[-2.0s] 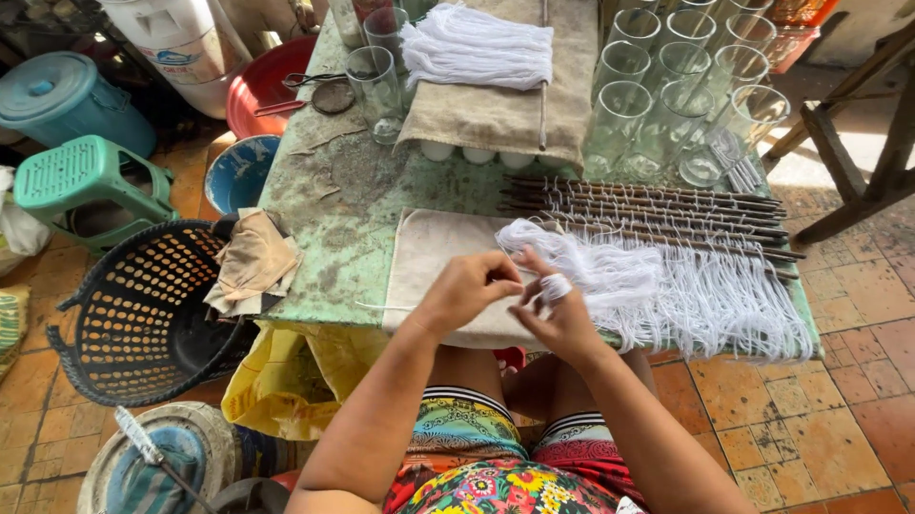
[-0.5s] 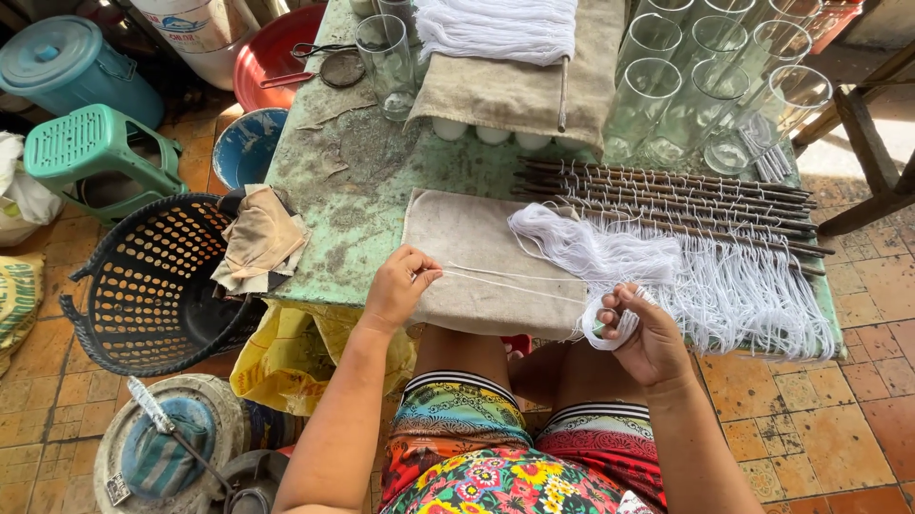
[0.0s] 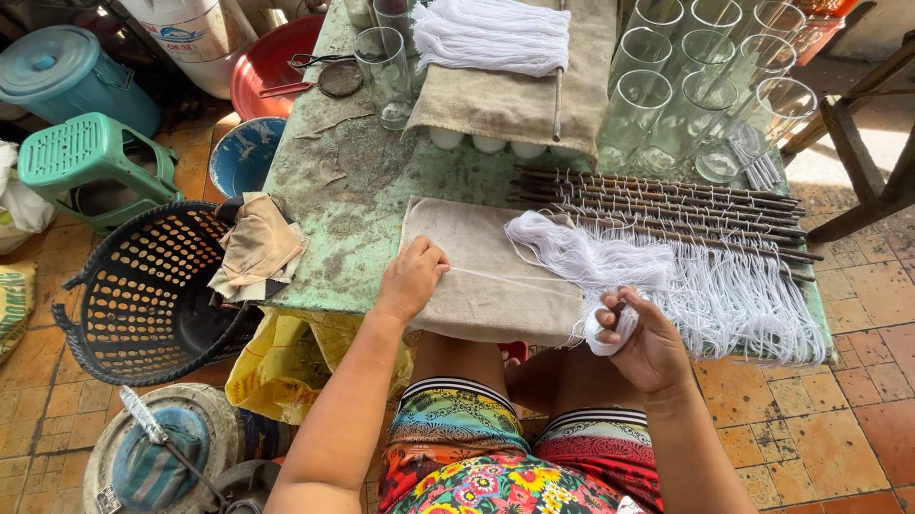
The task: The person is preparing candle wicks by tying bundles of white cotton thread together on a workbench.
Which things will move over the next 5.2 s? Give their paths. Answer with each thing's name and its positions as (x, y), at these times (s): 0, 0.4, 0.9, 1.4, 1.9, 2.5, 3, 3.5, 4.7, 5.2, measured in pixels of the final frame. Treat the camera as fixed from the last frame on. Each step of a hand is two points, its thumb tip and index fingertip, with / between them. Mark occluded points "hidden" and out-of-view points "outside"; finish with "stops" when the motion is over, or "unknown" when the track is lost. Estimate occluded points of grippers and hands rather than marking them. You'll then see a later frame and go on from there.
small hank of white thread: (606, 330) (617, 304) (590, 314) (544, 339) (594, 303) (567, 323) (612, 325) (602, 278) (492, 286) (504, 256)
single white wick strand: (515, 280) (513, 293) (441, 299) (520, 305) (548, 300) (556, 293) hidden hidden hidden hidden
single white wick strand: hidden hidden hidden hidden hidden hidden hidden hidden (330, 183) (220, 183)
left hand: (451, 267)/(442, 269) (480, 265)/(459, 260) (543, 302)/(544, 300) (557, 309)/(551, 314) (552, 300)/(547, 297) (554, 294)/(554, 291) (556, 296)/(555, 289) (536, 259)/(534, 256) (216, 106)/(220, 108) (144, 121)/(157, 129)
right hand: (628, 297)/(622, 296) (572, 304)/(572, 302) (551, 301)/(552, 305) (540, 303)/(520, 277) (557, 293)/(553, 290) (589, 285)/(580, 297) (664, 300)/(627, 324) (612, 247)/(596, 222) (459, 289)/(445, 274) (466, 235)/(462, 217)

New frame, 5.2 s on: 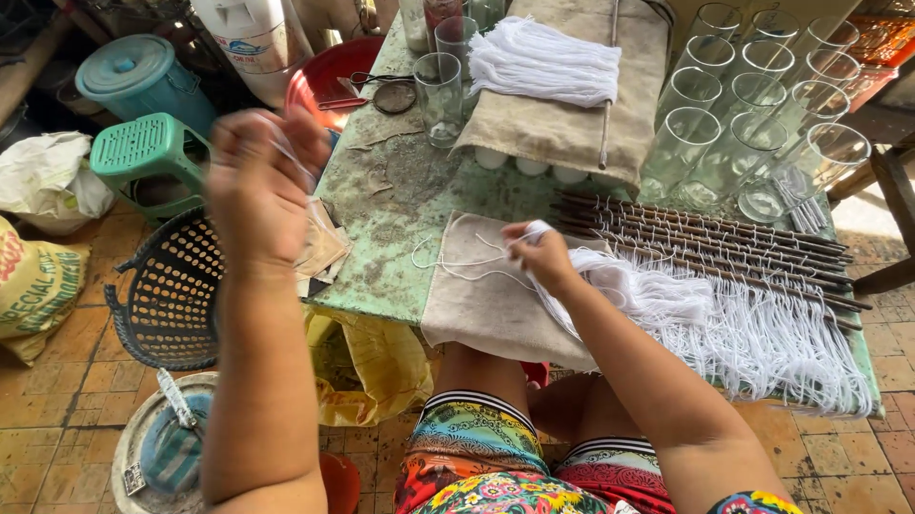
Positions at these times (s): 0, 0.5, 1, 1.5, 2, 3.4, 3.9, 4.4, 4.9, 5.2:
small hank of white thread: (540, 271) (497, 253) (511, 247) (569, 261) (620, 212) (589, 322) (615, 347) (639, 368) stops
single white wick strand: (307, 174) (401, 290) (402, 288) (402, 287) (406, 287) (538, 289) (524, 286) (543, 306) (538, 309) (550, 319)
left hand: (255, 115)/(263, 123) (462, 262)/(461, 270) (461, 263)/(461, 271) (461, 265)/(461, 272) (462, 267)/(463, 273) (509, 250)/(523, 260) (441, 231)/(454, 229) (462, 287)/(461, 285) (460, 304)/(457, 303) (513, 360)/(511, 356)
right hand: (506, 248)/(502, 230) (483, 264)/(490, 263) (495, 267)/(496, 255) (542, 204)/(545, 205) (598, 241)/(620, 242) (555, 311)/(547, 311) (605, 312)/(597, 317) (649, 330)/(639, 330) stops

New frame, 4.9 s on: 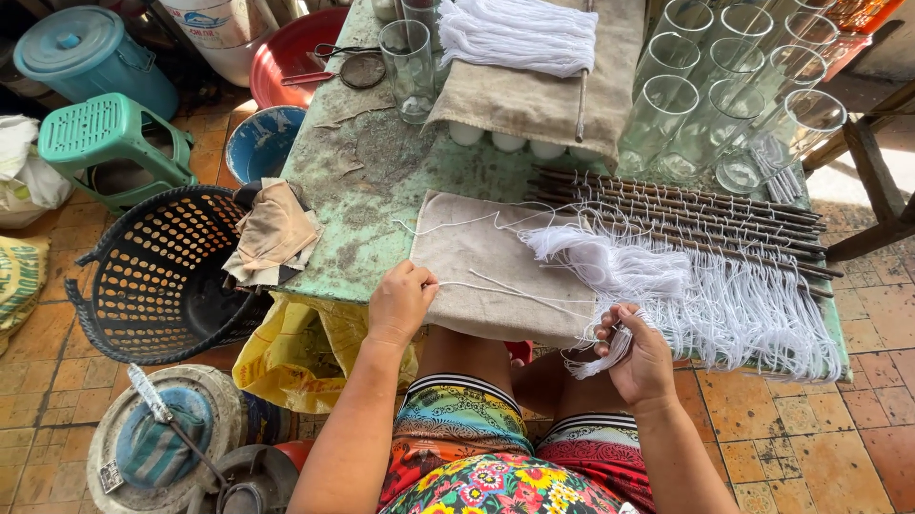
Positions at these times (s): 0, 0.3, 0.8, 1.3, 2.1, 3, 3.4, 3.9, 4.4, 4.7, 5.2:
small hank of white thread: (612, 350) (611, 351) (611, 349) (721, 292) (596, 287) (588, 289) (595, 293) (561, 308) (701, 287) (575, 267) (592, 274)
single white wick strand: (515, 293) (526, 303) (528, 308) (532, 260) (542, 276) (540, 282) (543, 277) (543, 290) hidden hidden hidden
single white wick strand: (457, 223) (457, 223) (457, 223) (457, 223) (457, 223) (457, 223) (457, 223) (457, 223) (457, 223) (510, 226) (324, 160)
left hand: (435, 291)/(432, 289) (489, 347)/(487, 342) (471, 275)/(466, 274) (453, 260)/(450, 261) (536, 280)/(530, 281) (541, 287)/(540, 284) (543, 282)/(542, 281) (549, 286)/(552, 278) (494, 240)/(494, 239) (498, 211)/(499, 198) (349, 188)/(374, 164)
right hand: (623, 311)/(616, 309) (620, 313)/(614, 311) (617, 313)/(613, 313) (692, 267)/(698, 272) (559, 279)/(552, 277) (548, 277)/(545, 277) (547, 279)/(547, 277) (563, 312)/(557, 320) (714, 251)/(738, 221) (557, 259)/(566, 229) (575, 261)/(573, 247)

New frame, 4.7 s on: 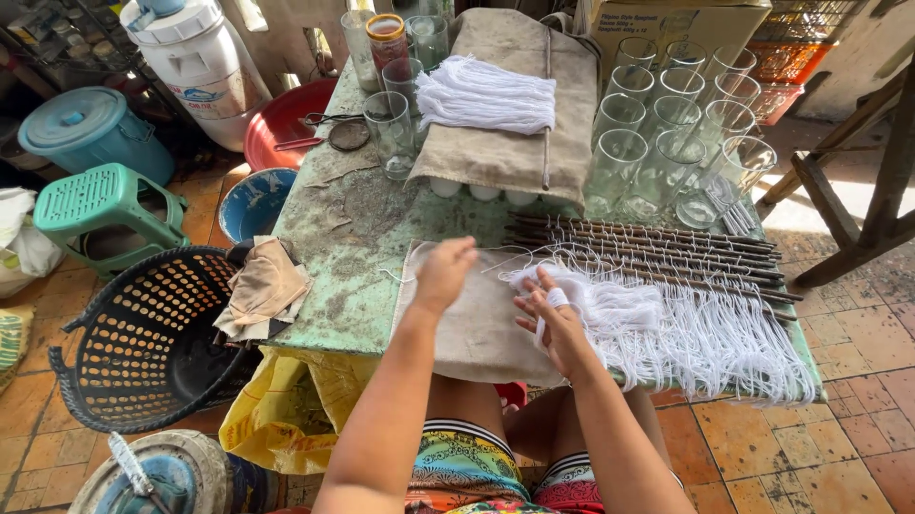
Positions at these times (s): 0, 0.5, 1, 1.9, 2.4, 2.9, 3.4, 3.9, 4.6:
small hank of white thread: (553, 303) (569, 308) (554, 328) (592, 340) (592, 339) (638, 330) (566, 333) (529, 374) (575, 329)
single white wick strand: (479, 264) (309, 215) (497, 302) (484, 337) (509, 325) (494, 300) (427, 344) (520, 363) (532, 332)
left hand: (478, 254)/(478, 242) (335, 239)/(357, 217) (472, 286)/(476, 270) (434, 351)/(426, 352) (451, 295)/(446, 296) (437, 292)/(435, 291) (524, 331)/(531, 319) (539, 361)/(542, 353) (529, 328)/(528, 327)
right hand: (535, 295)/(542, 267) (552, 297)/(550, 283) (524, 318)/(518, 315) (594, 304)/(589, 304) (585, 307)/(578, 308) (641, 298)/(646, 296) (523, 330)/(523, 331) (526, 335)/(509, 337) (538, 321)/(535, 319)

